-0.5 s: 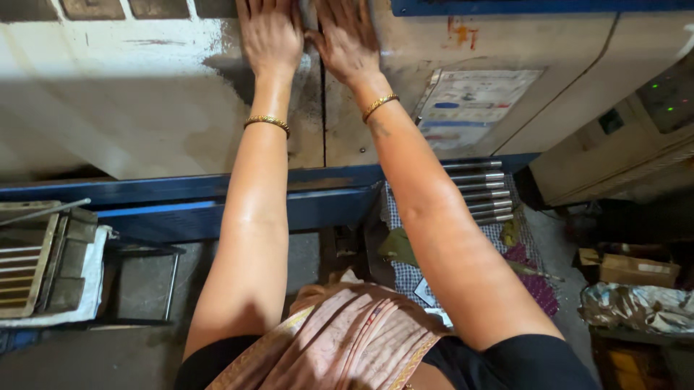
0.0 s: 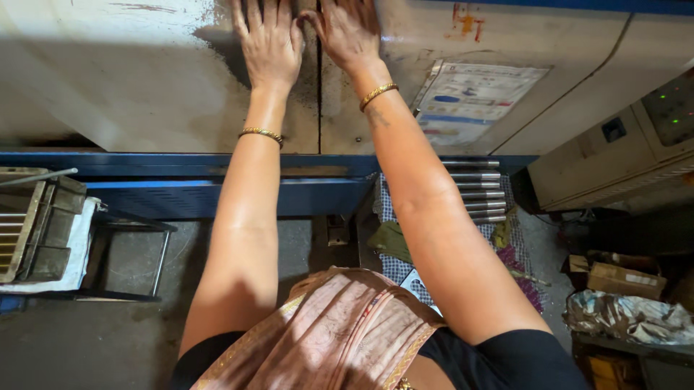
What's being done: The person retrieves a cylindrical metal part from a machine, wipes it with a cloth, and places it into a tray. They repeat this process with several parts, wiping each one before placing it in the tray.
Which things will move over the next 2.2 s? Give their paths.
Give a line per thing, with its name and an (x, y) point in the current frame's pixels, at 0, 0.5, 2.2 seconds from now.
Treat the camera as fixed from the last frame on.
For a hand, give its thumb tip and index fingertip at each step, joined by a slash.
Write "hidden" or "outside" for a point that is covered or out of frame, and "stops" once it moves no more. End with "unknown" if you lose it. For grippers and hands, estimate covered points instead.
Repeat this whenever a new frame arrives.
beige sliding machine door: (184, 71) (184, 71) (154, 96)
left hand: (296, 23)/outside (297, 54)/(286, 16) (218, 74)/(228, 46)

